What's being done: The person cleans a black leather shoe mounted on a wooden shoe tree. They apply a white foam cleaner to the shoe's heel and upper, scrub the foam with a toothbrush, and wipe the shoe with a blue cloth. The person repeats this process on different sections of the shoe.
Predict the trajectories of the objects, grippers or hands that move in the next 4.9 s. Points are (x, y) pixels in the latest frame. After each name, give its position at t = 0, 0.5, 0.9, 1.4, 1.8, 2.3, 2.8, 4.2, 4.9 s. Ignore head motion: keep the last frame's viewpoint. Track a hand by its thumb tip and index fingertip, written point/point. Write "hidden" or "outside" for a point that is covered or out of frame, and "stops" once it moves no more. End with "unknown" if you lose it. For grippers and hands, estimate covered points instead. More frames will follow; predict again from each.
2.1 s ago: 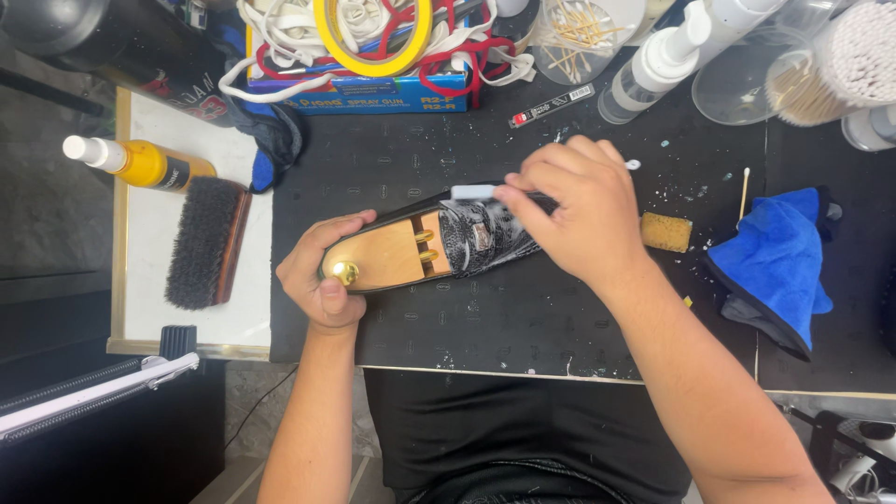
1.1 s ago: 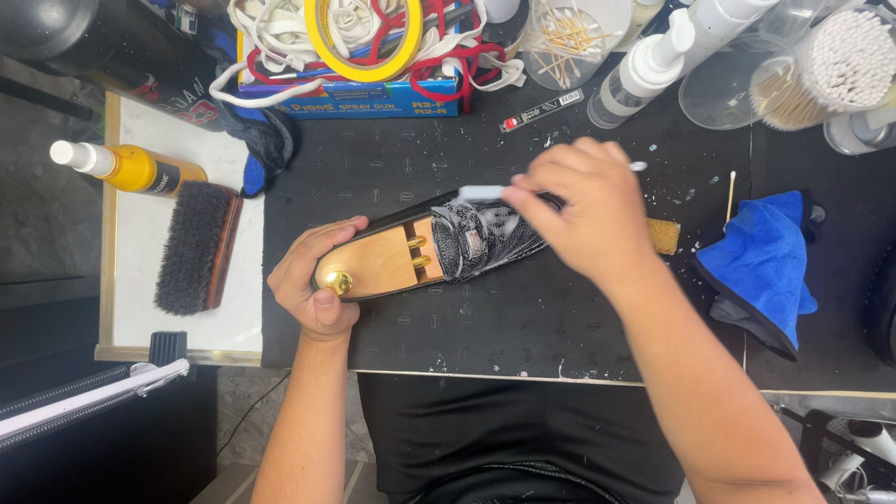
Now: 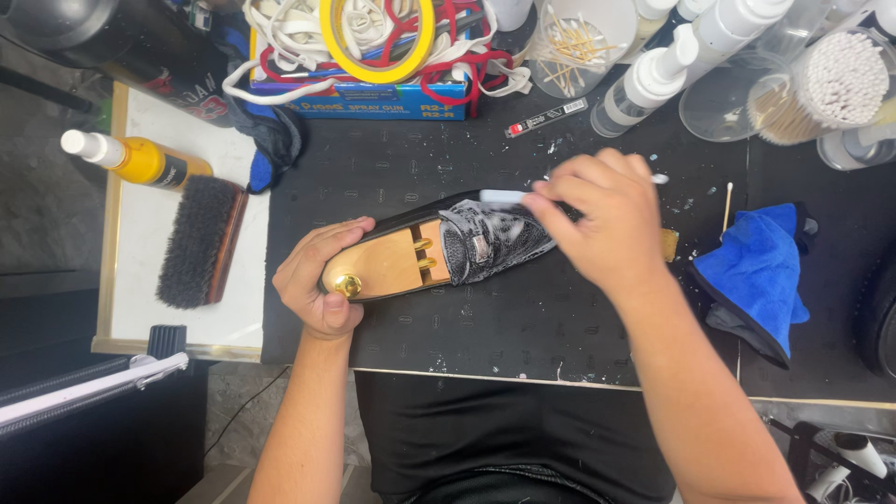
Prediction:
black leather loafer on wooden shoe tree: (438, 249) (437, 247) (436, 246) (437, 244) (446, 250) (443, 266) (412, 265) (423, 261) (438, 259)
pale blue toothbrush: (560, 192) (552, 241) (536, 237) (599, 222) (647, 161) (638, 170) stops
blue microfiber cloth: (753, 273) (753, 273) (753, 273) (753, 273) (753, 273) (762, 264) (467, 222) (497, 247) (535, 259)
left hand: (338, 288)/(359, 230) (335, 280)/(357, 227) (328, 271)/(355, 224) (323, 271)/(353, 220) (333, 278)/(359, 226) (326, 279)/(362, 231) (333, 275)/(359, 228) (331, 265)/(357, 226) (328, 265)/(356, 227)
right hand: (528, 205)/(544, 199) (525, 270)/(535, 252) (503, 266)/(517, 252) (586, 231)/(589, 215) (647, 169)/(642, 153) (750, 291)/(756, 249) (448, 283)/(426, 220) (467, 319)/(461, 299) (494, 309)/(484, 288)

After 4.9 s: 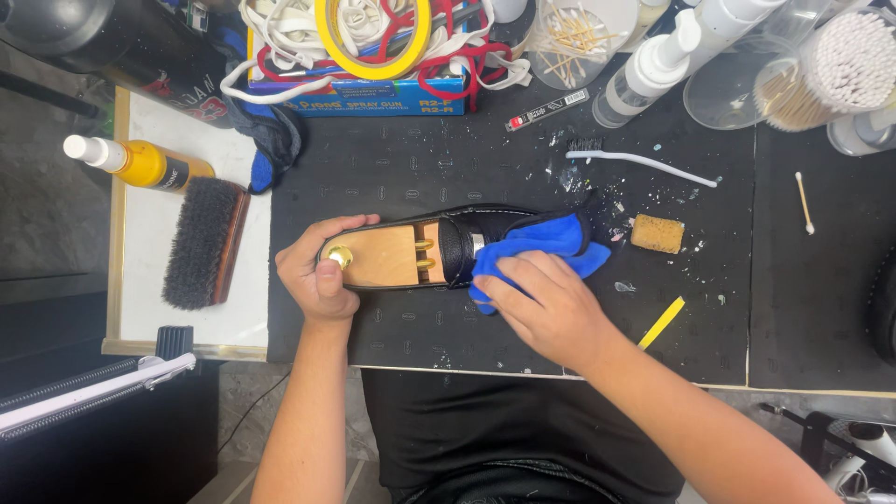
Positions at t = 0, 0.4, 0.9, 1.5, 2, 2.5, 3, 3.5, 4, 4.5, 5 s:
black leather loafer on wooden shoe tree: (441, 251) (447, 250) (437, 249) (443, 251) (443, 256) (443, 254) (444, 254) (443, 259) (438, 224) (619, 261) (602, 264)
blue microfiber cloth: (539, 249) (549, 260) (512, 250) (572, 248) (509, 206) (534, 195) (548, 256) (530, 220) (557, 253) (602, 225) (602, 225)
left hand: (330, 256)/(359, 219) (335, 254)/(363, 217) (332, 256)/(359, 218) (340, 264)/(364, 222) (347, 278)/(363, 228) (343, 270)/(364, 225) (343, 273)/(364, 226) (377, 271)/(361, 231) (267, 255)/(337, 248) (463, 237)/(499, 235) (446, 236)/(499, 258)
right hand: (498, 300)/(487, 279) (499, 299)/(500, 281) (470, 302)/(463, 280) (543, 269)/(555, 253) (494, 219)/(486, 208) (518, 225)/(513, 208) (494, 302)/(500, 283) (527, 207)/(521, 185) (529, 292)/(556, 211) (658, 282)/(704, 202) (710, 255)/(716, 209)

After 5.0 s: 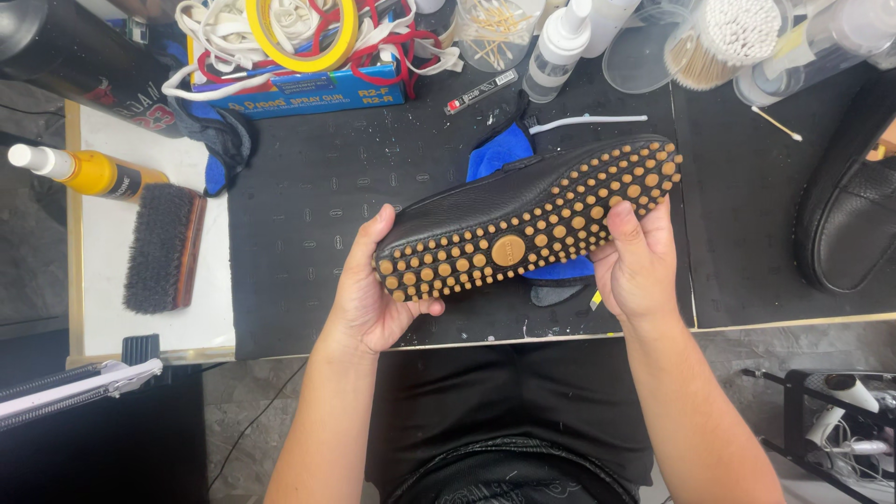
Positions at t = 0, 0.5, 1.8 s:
black leather loafer on wooden shoe tree: (529, 224) (614, 231) outside
matching black leather loafer on wooden shoe tree: (854, 189) (854, 189) (872, 199)
left hand: (382, 209)/(437, 229) (531, 168)/(540, 124) (860, 255)/(864, 175)
right hand: (623, 206)/(627, 166) (820, 286)/(680, 236) (856, 333)/outside

